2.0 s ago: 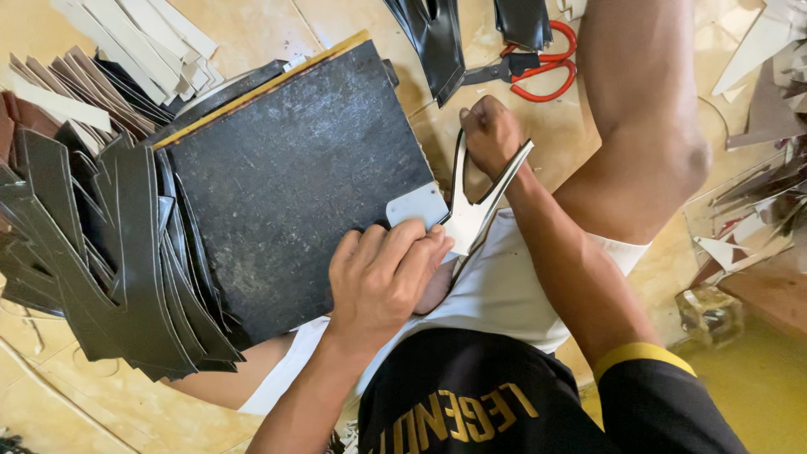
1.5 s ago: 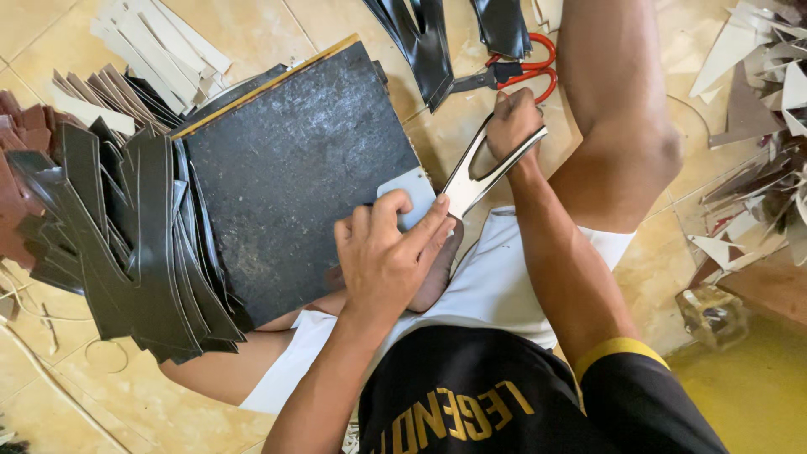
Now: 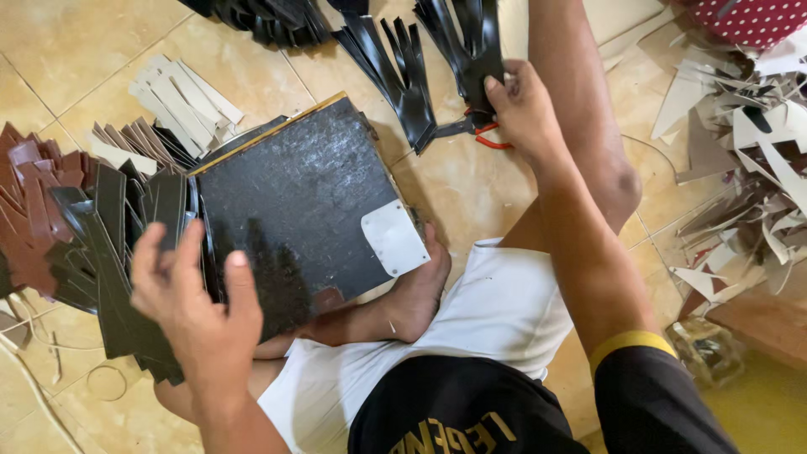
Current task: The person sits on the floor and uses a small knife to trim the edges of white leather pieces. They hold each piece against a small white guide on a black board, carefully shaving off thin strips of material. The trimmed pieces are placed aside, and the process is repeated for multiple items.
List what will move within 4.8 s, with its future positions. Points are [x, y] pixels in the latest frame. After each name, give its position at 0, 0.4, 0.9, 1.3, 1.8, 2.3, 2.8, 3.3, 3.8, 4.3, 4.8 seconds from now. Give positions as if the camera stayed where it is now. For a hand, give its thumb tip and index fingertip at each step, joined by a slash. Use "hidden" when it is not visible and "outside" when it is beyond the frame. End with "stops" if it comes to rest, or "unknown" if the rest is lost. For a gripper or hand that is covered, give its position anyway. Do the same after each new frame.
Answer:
black V-shaped leather piece with white backing: [474, 61] [454, 84] stops
black V-shaped leather piece with white backing: [126, 284] [154, 261] [219, 270] [353, 293] [389, 258] [402, 254] [413, 263] [431, 252] [440, 247] [438, 245] [527, 177]
left hand: [239, 260]/[198, 231] [211, 285]/[147, 283] [163, 305]/[152, 287] [274, 308]/[177, 296] [388, 247]/[380, 220] [387, 259]/[389, 237] [399, 248]/[399, 229] [403, 245]/[398, 231] [405, 239]/[400, 229] [414, 237]/[406, 230] [422, 256]/[424, 232]
right hand: [488, 85]/[506, 67] [468, 185]/[477, 165] [451, 237]/[449, 217] [378, 295]/[376, 256] [404, 247]/[396, 217] [435, 235]/[402, 227] [421, 207]/[427, 211] [430, 190]/[434, 203] [431, 186]/[438, 198] [435, 186]/[442, 196] [585, 143]/[580, 158]

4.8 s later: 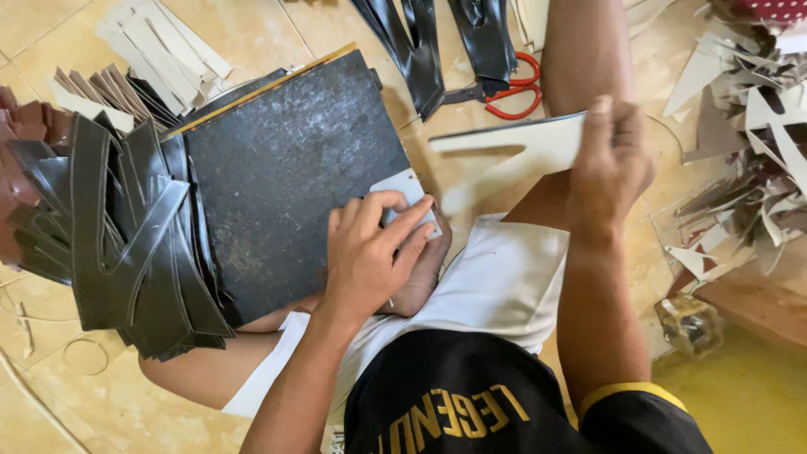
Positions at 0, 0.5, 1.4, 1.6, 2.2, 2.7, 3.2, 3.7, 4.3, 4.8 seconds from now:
black V-shaped leather piece with white backing: [536, 151] [418, 205] [355, 203] [351, 200] [366, 192] [384, 187] [389, 186] [410, 180] [423, 176] [413, 202]
left hand: [431, 234]/[434, 209] [400, 233]/[395, 190] [399, 238]/[399, 223] [396, 244]/[398, 227] [418, 242]/[415, 213] [413, 227]/[415, 213] [421, 225]/[424, 205] [430, 242]/[428, 213] [440, 226]/[445, 202] [408, 228]/[403, 192]
right hand: [598, 116]/[591, 132] [451, 274]/[455, 265] [425, 216]/[418, 212] [443, 222]/[416, 214] [436, 183]/[437, 196] [441, 166]/[442, 182] [446, 150]/[448, 167] [444, 180]/[437, 189] [457, 164]/[450, 176] [421, 184]/[453, 140]

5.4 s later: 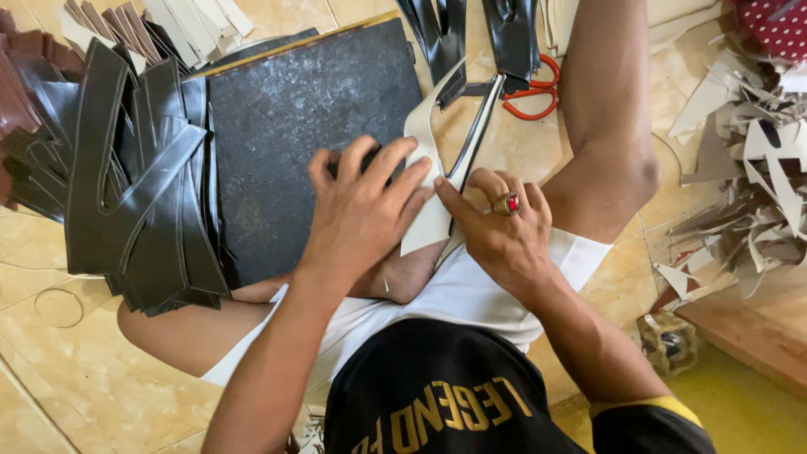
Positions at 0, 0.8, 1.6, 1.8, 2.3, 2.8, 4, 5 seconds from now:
black V-shaped leather piece with white backing: [438, 183] [434, 185] [458, 167] [458, 160] [455, 154] [458, 147] [402, 199] [431, 217]
left hand: [425, 200]/[427, 165] [415, 217]/[415, 203] [437, 221]/[435, 197] [434, 217]/[437, 193] [422, 222]/[433, 201] [427, 214]/[437, 195] [338, 215]/[333, 188] [425, 201]/[428, 183]
right hand: [468, 206]/[438, 182] [448, 208]/[433, 187] [463, 190]/[454, 194] [451, 176]/[450, 181] [457, 160]/[452, 172] [457, 148]/[451, 156] [437, 190]/[436, 175] [459, 176]/[455, 167]

